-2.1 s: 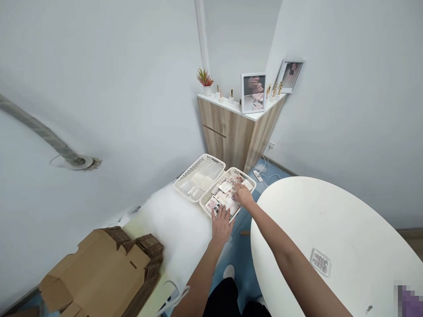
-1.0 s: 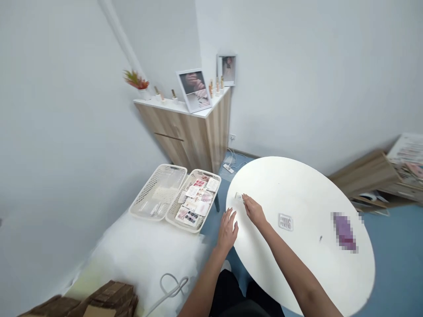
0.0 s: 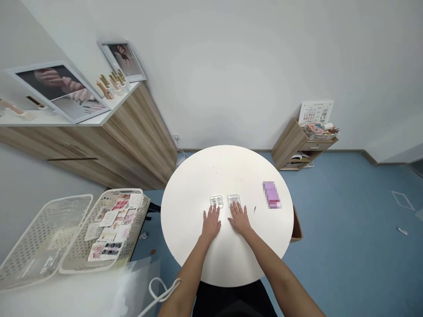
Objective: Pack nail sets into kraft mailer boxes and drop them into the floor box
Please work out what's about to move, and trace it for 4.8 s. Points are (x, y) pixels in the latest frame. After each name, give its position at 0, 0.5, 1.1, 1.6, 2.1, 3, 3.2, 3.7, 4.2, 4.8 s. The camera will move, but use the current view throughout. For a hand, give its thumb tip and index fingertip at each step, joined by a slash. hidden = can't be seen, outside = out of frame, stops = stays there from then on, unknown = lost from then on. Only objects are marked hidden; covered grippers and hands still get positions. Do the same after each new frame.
white foam wrap sheet: hidden hidden hidden hidden outside (102, 293) (155, 264) (218, 219) (208, 230) (211, 227)
left hand: (217, 221)/(220, 207) (196, 246)/(194, 233) outside outside outside (120, 299)/(126, 276) (162, 266)/(172, 250) (206, 215)/(208, 216) (202, 234)/(199, 219) (220, 247)/(211, 228)
right hand: (229, 217)/(229, 205) (215, 222)/(212, 212) outside/(116, 313) outside outside (161, 253)/(136, 257) (203, 228)/(190, 225) (228, 216)/(229, 208) (213, 206)/(213, 207) (223, 209)/(219, 196)

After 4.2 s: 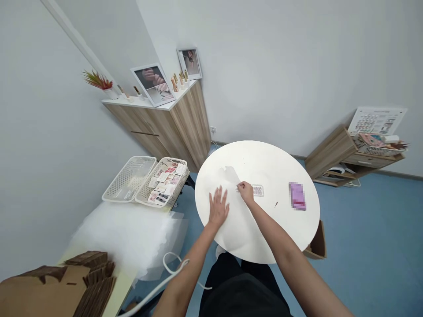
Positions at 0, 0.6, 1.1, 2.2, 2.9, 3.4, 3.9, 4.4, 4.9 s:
clear nail set case with pale nails: hidden (241, 184) (244, 176) (229, 208) (233, 209) (233, 209) (233, 209) (231, 211) (234, 206)
left hand: (227, 203)/(227, 191) (237, 223)/(233, 205) (238, 214)/(236, 196) (224, 226)/(226, 221) (229, 216)/(227, 204) (223, 225)/(226, 225) (225, 223)/(227, 225) (222, 213)/(225, 213) (228, 223)/(234, 212)
right hand: (239, 186)/(238, 188) (245, 194)/(243, 182) (250, 186)/(247, 175) (238, 215)/(232, 211) (245, 225)/(240, 223) (246, 224)/(242, 224) (245, 225)/(244, 224) (242, 213)/(242, 216) (244, 215)/(240, 209)

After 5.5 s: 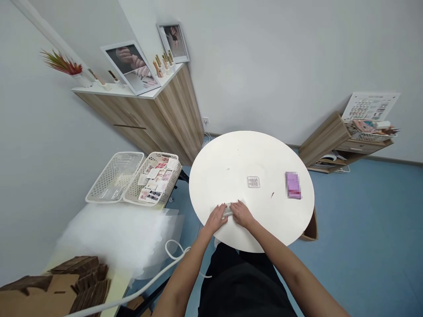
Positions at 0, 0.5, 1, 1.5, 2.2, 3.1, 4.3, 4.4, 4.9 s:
white foam wrap sheet: (227, 206) (227, 206) (225, 202) (226, 204) (229, 212) (228, 201) (222, 199) (224, 198) (226, 195)
left hand: (226, 216)/(229, 206) (224, 208)/(224, 207) (222, 201)/(220, 201) (225, 212)/(226, 199) (228, 213)/(228, 210) (227, 215)/(230, 201) (218, 203)/(219, 205) (220, 203)/(221, 204) (229, 209)/(232, 203)
right hand: (235, 213)/(229, 209) (233, 206)/(230, 203) (230, 199)/(229, 196) (231, 211)/(225, 200) (234, 212)/(231, 209) (242, 204)/(246, 200) (236, 214)/(229, 203) stops

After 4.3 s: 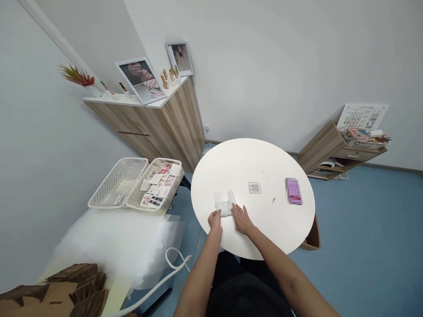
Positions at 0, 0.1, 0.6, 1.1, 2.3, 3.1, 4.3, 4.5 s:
white foam wrap sheet: (224, 205) (226, 205) (228, 201) (227, 203) (228, 202) (226, 197) (228, 181) (228, 183)
left hand: (220, 209)/(221, 211) (222, 209)/(223, 211) (231, 216)/(234, 210) (230, 215)/(230, 208) (229, 220)/(234, 212) (224, 202)/(226, 198) (227, 200)/(228, 186) (220, 210)/(220, 198)
right hand: (238, 221)/(231, 210) (238, 221)/(230, 211) (239, 221)/(229, 211) (238, 217)/(230, 205) (240, 218)/(231, 208) (228, 203)/(227, 200) (234, 189)/(230, 182) (230, 191)/(227, 183)

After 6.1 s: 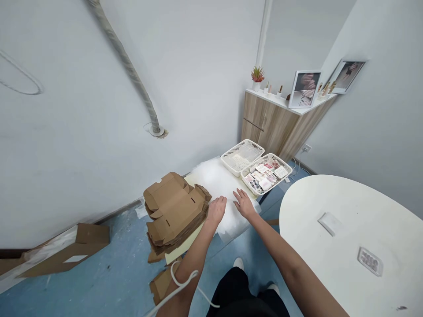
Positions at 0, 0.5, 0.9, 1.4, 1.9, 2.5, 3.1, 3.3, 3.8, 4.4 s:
clear nail set case with dark nails: (370, 261) (370, 261) (370, 261) (370, 261) (370, 261) (370, 261) (367, 257) (376, 266) (336, 257) (330, 263)
white foam wrap sheet: (220, 186) (227, 191) (277, 198) (356, 253) (327, 248) (330, 243) (330, 243) (330, 243) (330, 243) (328, 241)
left hand: (223, 203)/(225, 204) (237, 200)/(237, 201) (303, 225)/(308, 224) (342, 271)/(351, 277) (309, 265)/(318, 263) (327, 280)/(330, 258) (328, 283)/(329, 258) (330, 285)/(330, 259) (309, 257)/(317, 254) (314, 266)/(318, 270)
right hand: (237, 202)/(233, 193) (249, 194)/(241, 187) (328, 215)/(315, 201) (419, 304)/(406, 284) (356, 298)/(344, 284) (373, 277)/(371, 262) (368, 266)/(375, 256) (375, 272)/(386, 266) (337, 267)/(339, 254) (336, 292)/(339, 281)

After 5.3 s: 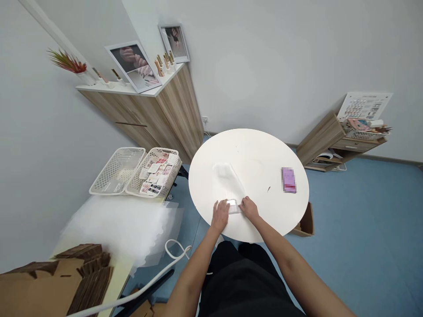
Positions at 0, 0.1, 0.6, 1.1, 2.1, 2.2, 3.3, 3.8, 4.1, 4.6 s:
white foam wrap sheet: (229, 188) (229, 189) (229, 189) (229, 192) (229, 194) (229, 195) (234, 208) (233, 197) (233, 196) (235, 200)
left hand: (224, 212)/(231, 203) (229, 216)/(237, 207) (227, 212)/(233, 201) (229, 213)/(231, 211) (226, 206)/(232, 197) (226, 208)/(231, 198) (231, 215)/(234, 207) (230, 197)/(230, 193) (230, 207)/(236, 198) (236, 214)/(238, 201)
right hand: (242, 204)/(242, 206) (242, 204)/(242, 205) (237, 213)/(231, 204) (239, 208)/(234, 208) (240, 189)/(242, 184) (238, 188)/(241, 184) (241, 214)/(236, 209) (238, 198)/(237, 195) (239, 196)/(240, 192) (248, 203)/(251, 204)

